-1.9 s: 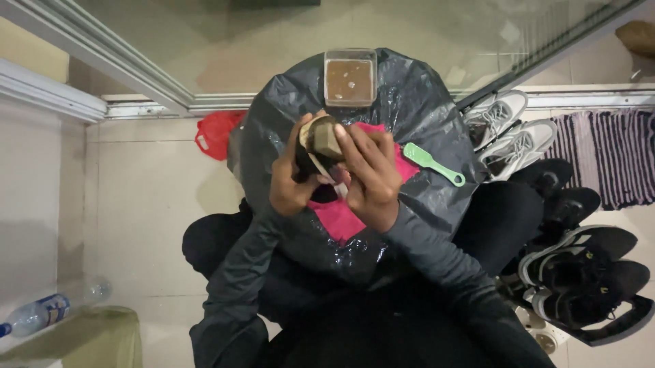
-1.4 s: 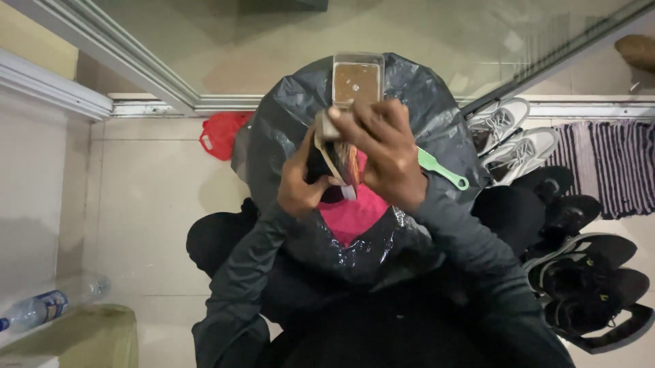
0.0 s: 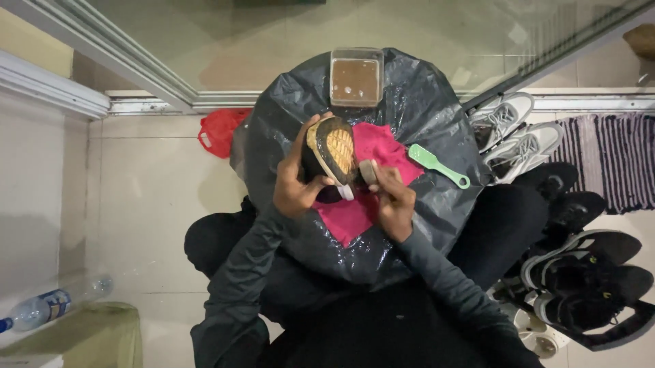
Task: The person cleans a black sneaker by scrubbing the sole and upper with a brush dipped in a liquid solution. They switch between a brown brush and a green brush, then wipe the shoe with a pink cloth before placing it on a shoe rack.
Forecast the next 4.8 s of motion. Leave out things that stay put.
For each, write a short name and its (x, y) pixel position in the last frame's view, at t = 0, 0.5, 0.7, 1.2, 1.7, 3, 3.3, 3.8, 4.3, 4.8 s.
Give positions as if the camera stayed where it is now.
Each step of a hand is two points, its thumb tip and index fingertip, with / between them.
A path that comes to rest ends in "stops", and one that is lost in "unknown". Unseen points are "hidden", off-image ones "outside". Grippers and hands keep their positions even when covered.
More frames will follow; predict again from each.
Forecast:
black sneaker with white sole: (332, 156) (328, 153) (330, 153) (328, 149) (323, 150) (284, 135) (278, 132) (274, 131) (268, 130) (263, 129)
brown wooden brush: (368, 173) (367, 176) (370, 167) (367, 166) (361, 162) (409, 114) stops
pink cloth: (358, 199) (358, 199) (358, 199) (358, 199) (358, 199) (358, 199) (358, 199) (350, 195) (342, 198) (342, 192)
left hand: (335, 182)/(314, 116) (332, 177)/(309, 117) (334, 176)/(310, 116) (330, 175)/(308, 111) (321, 173)/(299, 108) (241, 135)/(223, 102) (238, 132)/(217, 105) (230, 133)/(209, 105) (219, 137)/(209, 101) (210, 132)/(198, 100)
right hand: (379, 181)/(374, 166) (376, 184)/(372, 169) (368, 174)/(368, 155) (371, 171)/(367, 153) (371, 169)/(366, 151) (412, 171)/(413, 166) (402, 174)/(410, 157) (389, 171)/(383, 166) (372, 177)/(368, 174) (344, 136)/(342, 131)

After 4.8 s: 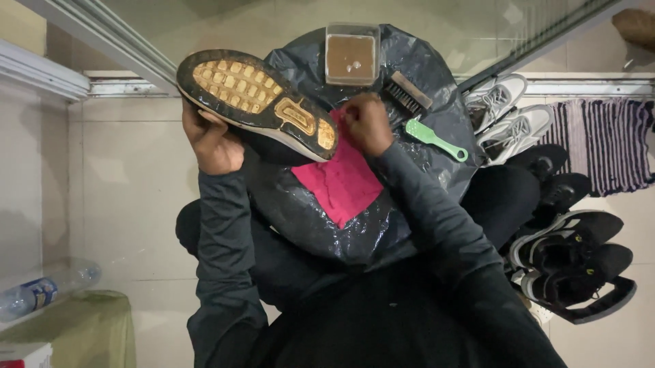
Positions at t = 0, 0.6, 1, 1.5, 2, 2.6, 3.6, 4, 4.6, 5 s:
black sneaker with white sole: (261, 106) (245, 108) (242, 107) (260, 107) (266, 109) (274, 120) (311, 155) (331, 144) (343, 146) (359, 134)
pink cloth: (341, 174) (336, 190) (355, 183) (347, 192) (349, 190) (357, 192) stops
left hand: (207, 108)/(193, 75) (184, 115)/(173, 79) (182, 112)/(169, 79) (204, 112)/(192, 80) (219, 107)/(203, 76) (231, 111)/(213, 81) (333, 114)/(304, 74) (354, 109)/(320, 78) (369, 120)/(337, 83) (382, 147)/(363, 130)
right hand: (341, 118)/(339, 114) (367, 197)/(368, 195) (298, 195)/(312, 182) (365, 187)/(362, 179) (351, 205)/(353, 196) (383, 182)/(381, 169) (434, 109)/(439, 101) (425, 106)/(428, 105) (413, 103)/(427, 98) (412, 105)/(426, 97)

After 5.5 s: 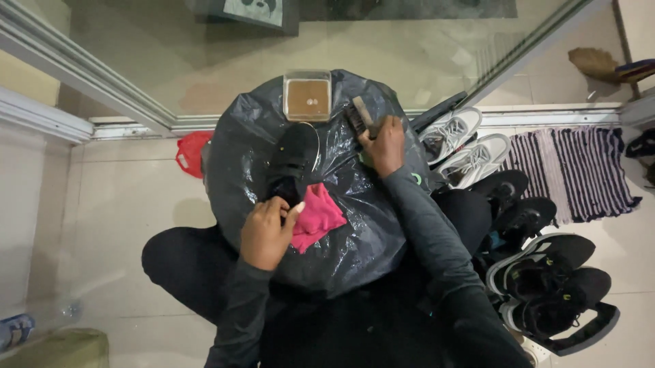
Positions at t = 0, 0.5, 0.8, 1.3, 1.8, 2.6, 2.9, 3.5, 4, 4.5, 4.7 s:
black sneaker with white sole: (292, 171) (287, 172) (289, 174) (285, 172) (280, 183) (280, 183) (280, 183) (284, 176) (275, 173) (295, 181) (292, 174)
green plastic brush: (367, 159) (367, 159) (383, 167) (366, 156) (305, 96) (301, 103) (300, 100) (313, 100) (309, 137) (323, 176) (315, 201)
left hand: (299, 213)/(286, 212) (311, 207)/(292, 206) (306, 207)/(292, 209) (296, 206)/(285, 207) (244, 183)/(249, 179) (236, 169)/(235, 147) (229, 158)/(224, 156) (309, 200)/(290, 205) (261, 185)/(256, 197) (263, 187)/(265, 204) (256, 178)/(258, 197)
right hand: (369, 134)/(380, 127) (378, 150)/(385, 149) (388, 178)/(397, 168) (381, 169)/(384, 156) (328, 104)/(321, 80) (325, 107)/(321, 94) (328, 107)/(318, 88) (347, 107)/(333, 92) (331, 136)/(326, 123) (353, 175)/(343, 169) (348, 196)/(339, 190)

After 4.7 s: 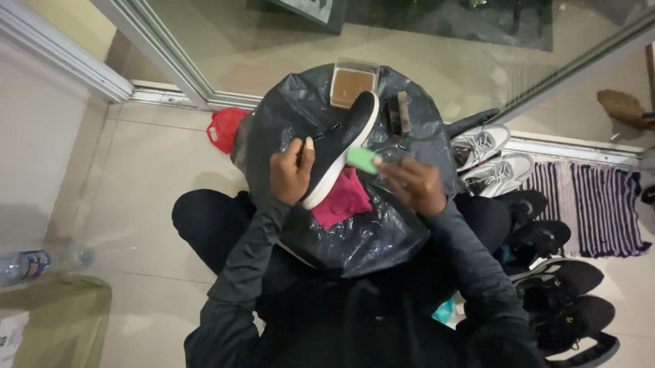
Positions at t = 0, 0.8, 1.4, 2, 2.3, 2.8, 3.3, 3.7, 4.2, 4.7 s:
black sneaker with white sole: (339, 146) (341, 133) (342, 141) (341, 137) (344, 132) (358, 120) (365, 124) (366, 124) (358, 141) (356, 148)
green plastic brush: (370, 164) (362, 161) (388, 123) (370, 151) (356, 172) (358, 180) (387, 149) (418, 131) (409, 146) (377, 178)
left hand: (308, 142)/(305, 161) (309, 123)/(305, 146) (310, 125)/(309, 148) (307, 122)/(306, 145) (309, 119)/(308, 143) (325, 114)/(319, 138) (336, 111)/(327, 135) (340, 121)/(326, 142) (334, 140)/(318, 155) (330, 147)/(316, 159)
right hand: (389, 173)/(382, 166) (379, 176)/(374, 172) (404, 142)/(393, 138) (387, 164)/(378, 160) (375, 198)/(367, 181) (378, 202)/(368, 188) (405, 181)/(395, 157) (428, 149)/(420, 137) (427, 163)/(416, 156) (390, 190)/(382, 180)

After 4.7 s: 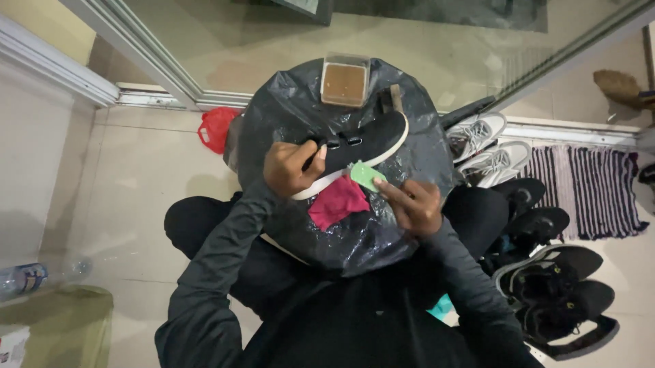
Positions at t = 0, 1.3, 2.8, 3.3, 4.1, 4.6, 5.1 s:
black sneaker with white sole: (350, 150) (356, 141) (336, 119) (344, 120) (355, 113) (350, 127) (369, 112)
green plastic brush: (372, 180) (384, 172) (386, 84) (393, 140) (360, 161) (375, 152) (413, 122)
left hand: (322, 152)/(309, 164) (340, 200)/(341, 136) (337, 119)/(341, 85) (361, 98)/(368, 88) (347, 80)/(354, 70) (361, 80)/(352, 69) (377, 83)/(375, 80)
right hand: (386, 191)/(378, 183) (397, 185)/(389, 174) (396, 97)/(392, 84) (409, 156)/(402, 143) (370, 170)/(370, 161) (383, 160)/(382, 155) (416, 141)/(426, 121)

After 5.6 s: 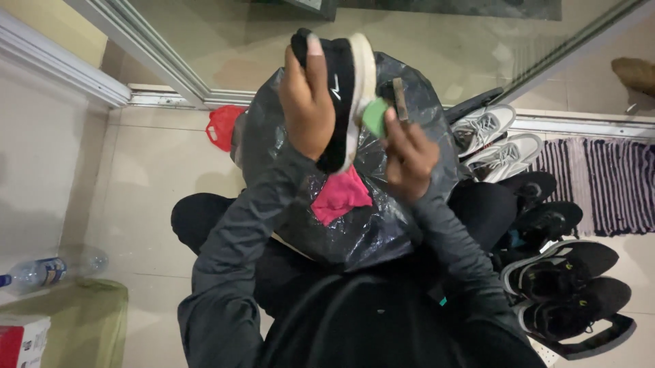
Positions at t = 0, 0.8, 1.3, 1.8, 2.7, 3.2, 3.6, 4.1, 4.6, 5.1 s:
black sneaker with white sole: (341, 100) (345, 130) (333, 117) (315, 129) (303, 106) (321, 109) (320, 121) (322, 135) (326, 137) (318, 134)
green plastic brush: (380, 122) (368, 147) (355, 175) (352, 70) (354, 72) (366, 81) (364, 90) (363, 106) (354, 134) (351, 144)
left hand: (314, 53)/(318, 53) (326, 81)/(333, 84) (302, 72)/(313, 73) (292, 78)/(301, 89) (301, 100)/(298, 90) (321, 97)/(304, 87) (315, 90)/(312, 90) (313, 93)/(315, 103) (314, 99)/(317, 108) (296, 89)/(307, 101)
right hand: (398, 133)/(394, 115) (393, 155)/(376, 142) (372, 204)/(363, 172) (363, 79)/(356, 72) (361, 82)/(358, 78) (366, 94)/(367, 79) (372, 107)/(372, 81) (377, 124)/(370, 104) (371, 148)/(360, 127) (370, 153)/(353, 137)

